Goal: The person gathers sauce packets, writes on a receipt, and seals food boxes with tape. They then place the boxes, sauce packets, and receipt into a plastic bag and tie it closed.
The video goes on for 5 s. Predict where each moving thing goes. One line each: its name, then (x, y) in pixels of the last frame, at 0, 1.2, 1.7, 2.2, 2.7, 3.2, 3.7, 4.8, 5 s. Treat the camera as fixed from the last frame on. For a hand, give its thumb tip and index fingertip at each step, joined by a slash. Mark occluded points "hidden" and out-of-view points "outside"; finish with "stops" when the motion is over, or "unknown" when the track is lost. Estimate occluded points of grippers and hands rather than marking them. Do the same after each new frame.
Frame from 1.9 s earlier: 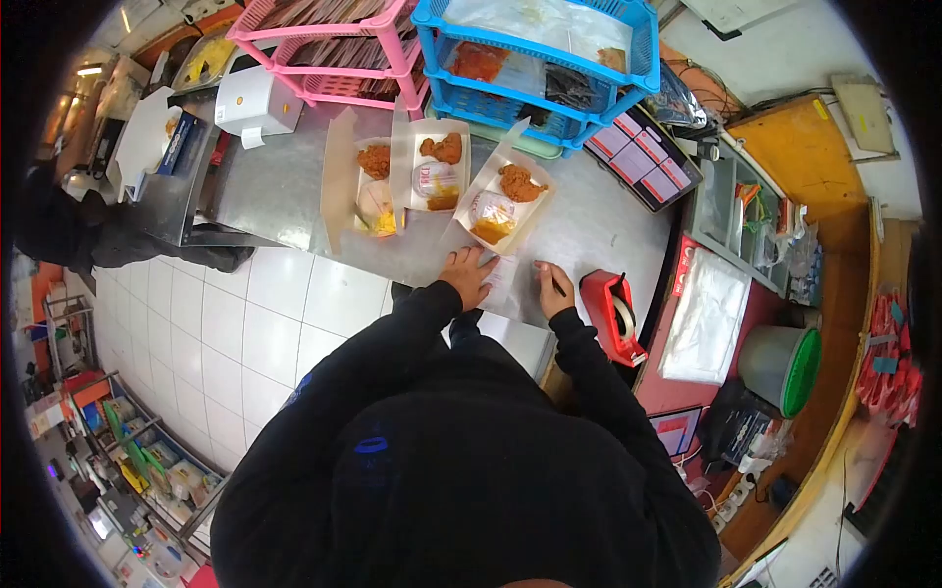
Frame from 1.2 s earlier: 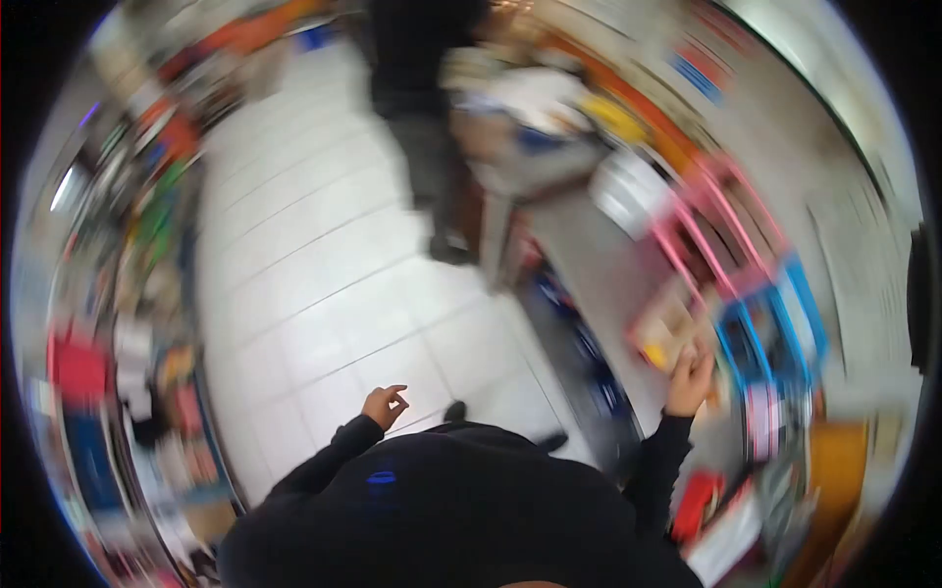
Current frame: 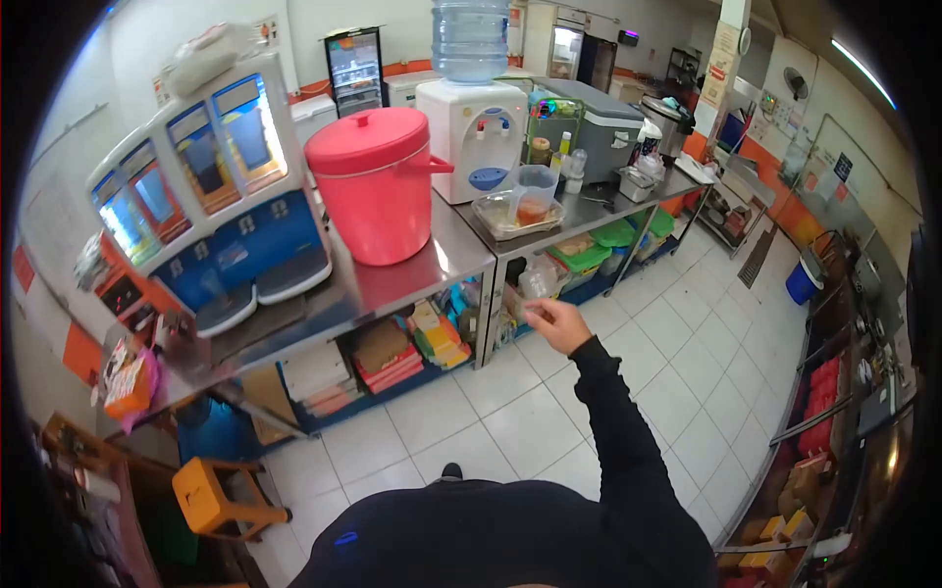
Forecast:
orange sauce packet: hidden (526, 187) (453, 295) (317, 509) hidden hidden hidden hidden hidden
left hand: (326, 555)/(321, 563) (458, 438)/(450, 445) (481, 478)/(474, 487) outside unknown
right hand: (530, 315)/(530, 308) (533, 169)/(537, 167) (532, 179)/(529, 175) (313, 524)/(300, 532) unknown

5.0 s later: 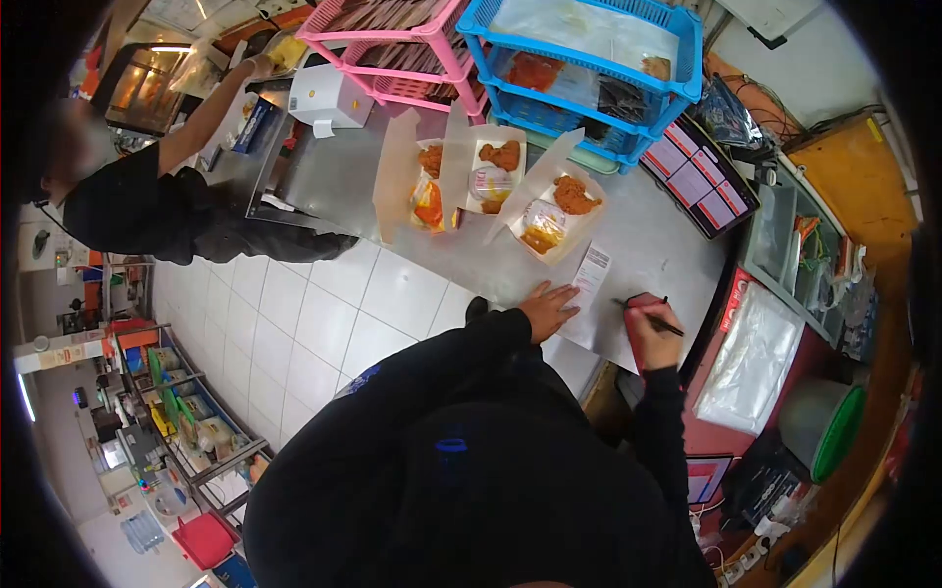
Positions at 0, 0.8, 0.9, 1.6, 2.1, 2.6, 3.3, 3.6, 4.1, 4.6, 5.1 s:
black pen: (651, 318) (617, 314) (608, 306) (606, 306) (605, 308) (604, 309) (608, 323) (594, 323) (596, 333) (660, 328) (714, 328)
left hand: (560, 323)/(576, 308) (562, 317)/(573, 273) stops
right hand: (637, 313)/(643, 314) (601, 309)/(602, 307) (593, 299)/(595, 298) (593, 295)/(595, 294) (594, 299)/(596, 296) (592, 299)/(594, 298) (594, 314)/(598, 313) (582, 314)/(585, 312) (583, 328)/(586, 327) (647, 318)/(650, 316) (699, 317)/(719, 320)

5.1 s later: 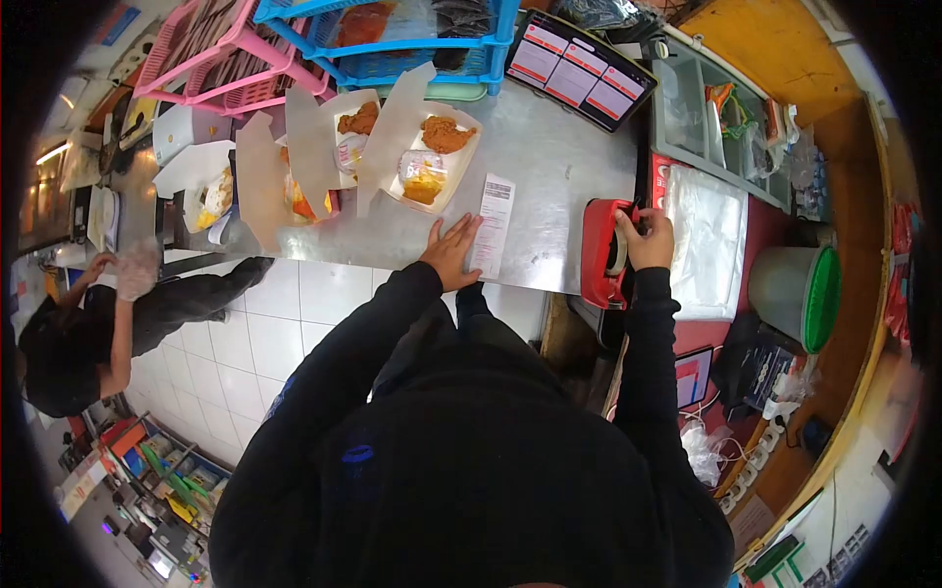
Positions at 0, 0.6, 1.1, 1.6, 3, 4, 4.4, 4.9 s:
black pen: (642, 223) (595, 213) stops
white paper receipt: (493, 225) (561, 199) (566, 196) (566, 196) (566, 196) (566, 196) (565, 211) (497, 228)
white and red food box: (433, 156) (433, 156) (430, 157) (466, 206) (477, 227) (488, 197) (479, 214) (473, 219)
left hand: (477, 271)/(477, 218) (542, 249)/(555, 198) (367, 181)/(346, 150) (406, 166)/(407, 153) (454, 267)/(475, 241) (491, 241)/(492, 200) (470, 253)/(487, 227) (480, 241)/(482, 202)
right hand: (620, 216)/(644, 213) (579, 231)/(598, 206) (435, 116)/(458, 100) (501, 165)/(494, 158) (588, 256)/(595, 241) (500, 220)/(508, 231) (534, 241)/(541, 228) (558, 274)/(568, 256)

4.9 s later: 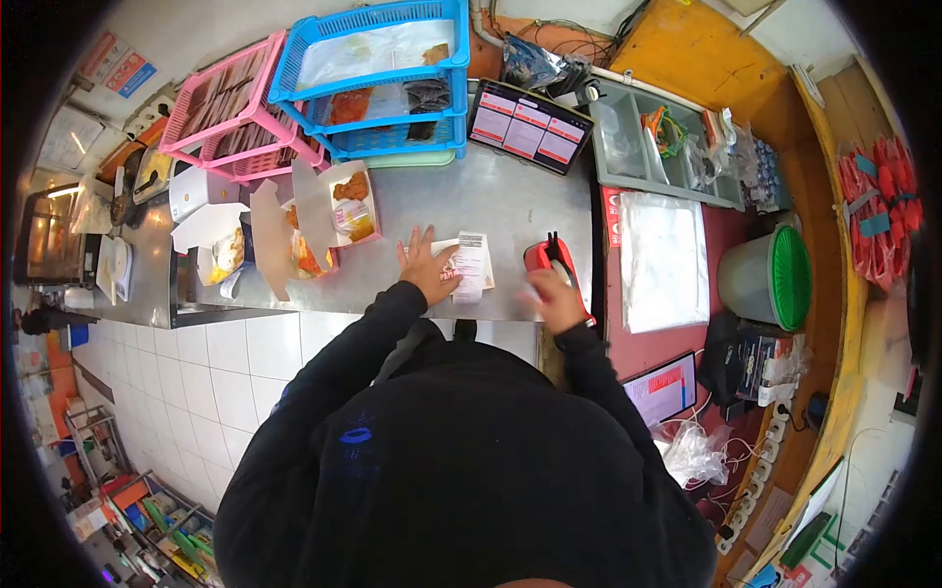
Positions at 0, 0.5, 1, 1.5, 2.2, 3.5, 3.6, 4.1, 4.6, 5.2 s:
white paper receipt: (469, 266) (459, 266) (459, 266) (459, 266) (482, 196) stops
white and red food box: (450, 263) (451, 266) (451, 266) (451, 264) (469, 198) (479, 188) stops
white and red food box: (350, 206) (350, 206) (350, 206) (350, 206) (350, 206) (391, 255) stops
right hand: (523, 296)/(530, 280) (586, 324)/(592, 316) (591, 293)/(594, 299) (448, 269)/(470, 258) (412, 232)/(408, 178) (406, 261)/(429, 241) (406, 262)/(429, 242) (403, 252)/(439, 228) (412, 202)/(418, 195) (426, 255)/(452, 241)

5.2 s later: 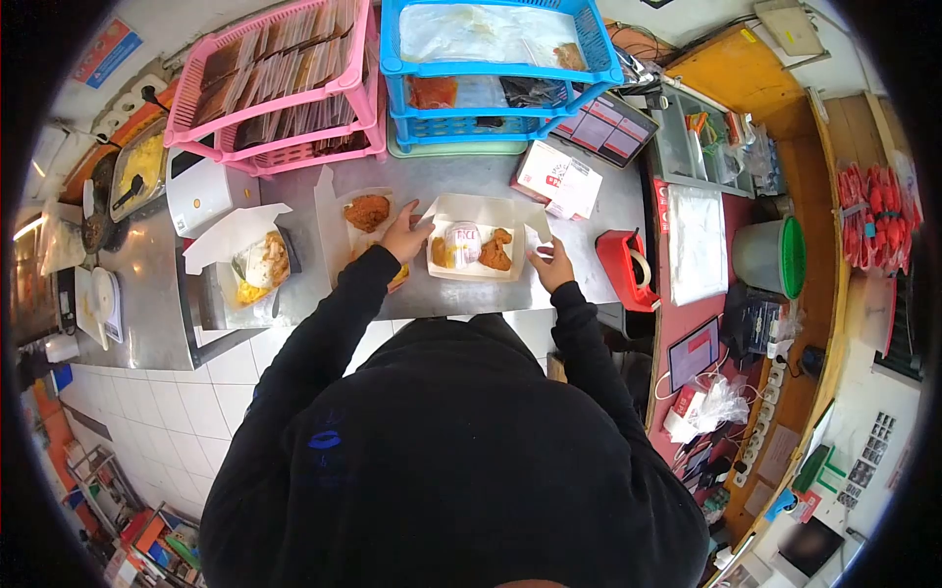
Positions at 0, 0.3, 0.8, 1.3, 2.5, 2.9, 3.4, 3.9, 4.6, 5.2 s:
white and red food box: (474, 247) (473, 247) (472, 248) (472, 249) (479, 252) (484, 255) (491, 254) (555, 260) (577, 267) (557, 279)
left hand: (431, 226)/(419, 200) (430, 229)/(423, 205) (431, 230)/(443, 205) (433, 232)/(445, 211) (444, 259)/(454, 227) (462, 290)/(465, 239) (484, 288)/(495, 258) (560, 297)/(570, 268) (592, 303)/(598, 273) (526, 306)/(511, 273)
right hand: (528, 252)/(546, 236) (523, 248)/(540, 236) (502, 275)/(511, 270) (482, 283)/(499, 279) (518, 261)/(516, 232) (507, 293)/(510, 244) (546, 287)/(543, 270) (663, 310)/(664, 311) (595, 287)/(593, 298) (549, 315)/(545, 266)

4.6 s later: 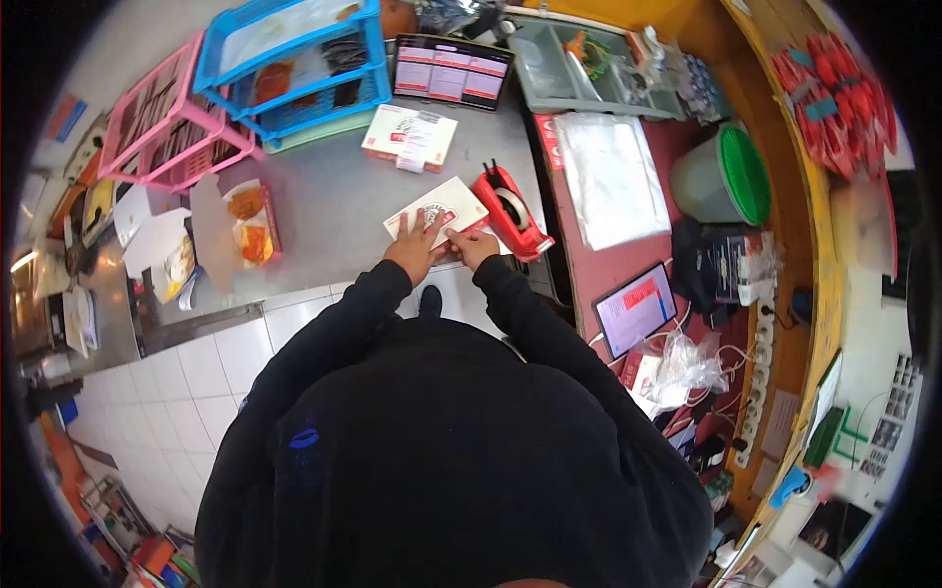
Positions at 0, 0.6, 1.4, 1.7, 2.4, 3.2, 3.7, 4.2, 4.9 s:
white and red food box: (439, 218) (419, 235) (408, 121) stops
white and red food box: (252, 223) (252, 223) (254, 228) (250, 221) (261, 222) (293, 222) (349, 217) (398, 204) (410, 203)
left hand: (442, 250)/(442, 214) (363, 260)/(343, 229) (221, 257)/(224, 251) (199, 214)/(191, 209) (210, 214)/(220, 199) (267, 261)/(259, 226) (338, 252)/(344, 222) (401, 232)/(394, 196) (406, 225)/(409, 193)
right hand: (448, 232)/(455, 246) (401, 271)/(382, 217) (254, 187)/(261, 159) (258, 176)/(269, 171) (281, 186)/(269, 176) (304, 243)/(284, 222) (528, 220)/(532, 210) (556, 255)/(561, 259) (438, 234)/(446, 240)

